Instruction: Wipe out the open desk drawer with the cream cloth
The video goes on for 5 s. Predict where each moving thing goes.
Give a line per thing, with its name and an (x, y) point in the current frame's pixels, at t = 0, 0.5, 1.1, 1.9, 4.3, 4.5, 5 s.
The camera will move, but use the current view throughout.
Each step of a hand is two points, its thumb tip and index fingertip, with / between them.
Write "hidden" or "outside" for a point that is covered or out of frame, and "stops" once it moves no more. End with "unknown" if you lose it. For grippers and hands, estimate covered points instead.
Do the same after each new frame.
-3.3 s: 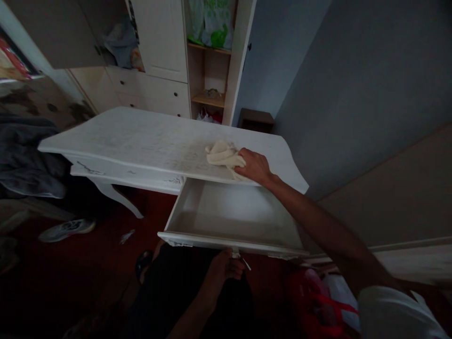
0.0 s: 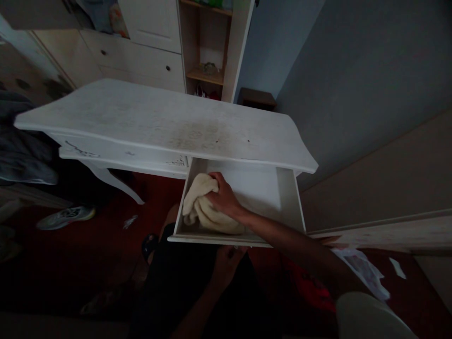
cream cloth: (207, 205) (193, 190) (198, 229) (279, 223) (235, 183) (216, 180) (204, 190)
left hand: (244, 246)/(244, 255) (240, 248)/(237, 256) (236, 249)/(232, 249) (237, 246)/(233, 256) (239, 244)/(241, 245) stops
right hand: (204, 192)/(205, 179) (183, 193)/(175, 175) (207, 250)/(188, 250) (301, 238)/(280, 235) (236, 178)/(246, 169) (218, 177)/(227, 167) (200, 184)/(200, 172)

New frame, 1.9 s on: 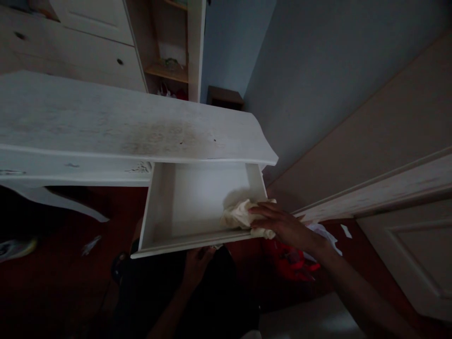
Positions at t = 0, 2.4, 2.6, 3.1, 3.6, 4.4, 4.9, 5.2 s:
cream cloth: (249, 217) (207, 184) (186, 184) (173, 196) (175, 223) (183, 216) (232, 218) (236, 218)
left hand: (213, 247)/(210, 257) (213, 244)/(217, 245) (214, 244)/(217, 245) (213, 246)/(217, 246) (213, 247)/(218, 247) (215, 246)/(219, 248) stops
right hand: (268, 226)/(250, 228) (207, 179)/(216, 169) (187, 181)/(197, 169) (168, 190)/(168, 177) (175, 221)/(168, 217) (174, 237)/(171, 240) (240, 222)/(223, 230) (248, 220)/(228, 220)

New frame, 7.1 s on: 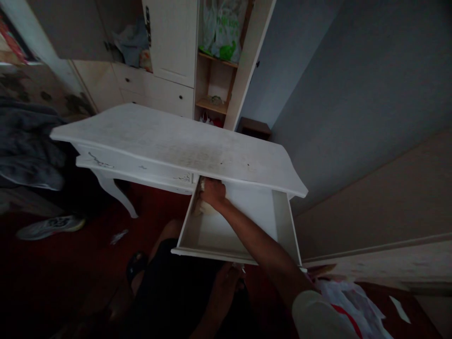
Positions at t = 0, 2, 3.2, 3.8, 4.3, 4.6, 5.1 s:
cream cloth: (203, 198) (207, 195) (189, 240) (255, 255) (274, 240) (266, 208) (259, 200)
left hand: (239, 263)/(243, 268) (243, 271)/(245, 275) (244, 272)/(244, 276) (243, 273)/(243, 276) (245, 272)/(245, 273) stops
right hand: (203, 192)/(205, 182) (205, 187)/(212, 175) (195, 256)/(179, 249) (263, 280)/(244, 265) (289, 257)/(272, 250) (278, 219)/(266, 217) (264, 204)/(254, 194)

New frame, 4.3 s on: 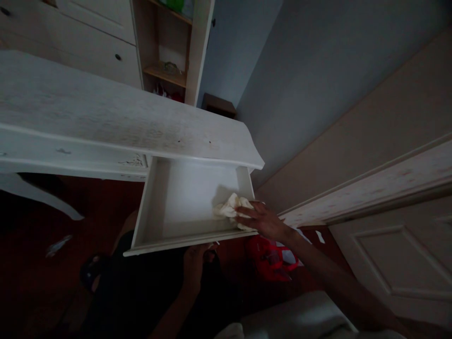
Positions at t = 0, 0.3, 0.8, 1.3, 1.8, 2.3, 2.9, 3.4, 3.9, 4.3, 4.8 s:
cream cloth: (236, 210) (229, 184) (222, 178) (208, 178) (180, 174) (159, 184) (165, 235) (241, 226) (250, 179) (249, 133) (232, 152)
white desk drawer: (196, 204) (198, 203) (203, 204) (204, 205) (206, 205) (208, 204) (207, 204) (201, 203) stops
right hand: (248, 221)/(235, 219) (239, 192)/(229, 192) (228, 181)/(218, 172) (202, 180)/(197, 167) (165, 178)/(160, 168) (152, 188)/(153, 164) (175, 260)/(159, 263) (251, 248)/(236, 246) (262, 167)/(257, 149) (256, 117)/(264, 102) (226, 162)/(225, 134)

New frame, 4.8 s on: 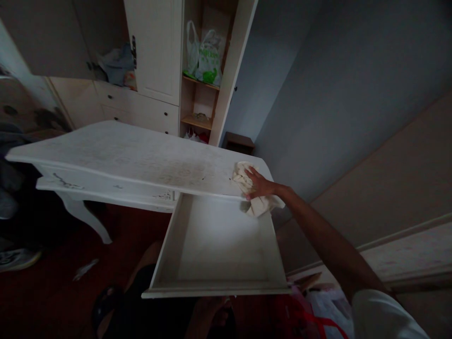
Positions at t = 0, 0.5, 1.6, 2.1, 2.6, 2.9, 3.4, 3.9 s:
cream cloth: (252, 187) (249, 184) (252, 175) stops
white desk drawer: (219, 245) (219, 247) (220, 248) (218, 245) (218, 234) (223, 226) (224, 212) (224, 207)
left hand: (227, 297)/(225, 297) (229, 297)/(226, 300) (229, 294)/(226, 298) (229, 292)/(227, 294) (227, 274)/(226, 277) (229, 254)/(229, 256) (226, 224)/(229, 227) (223, 207)/(225, 209)
right hand: (246, 199)/(245, 170) (257, 182)/(255, 173) unknown

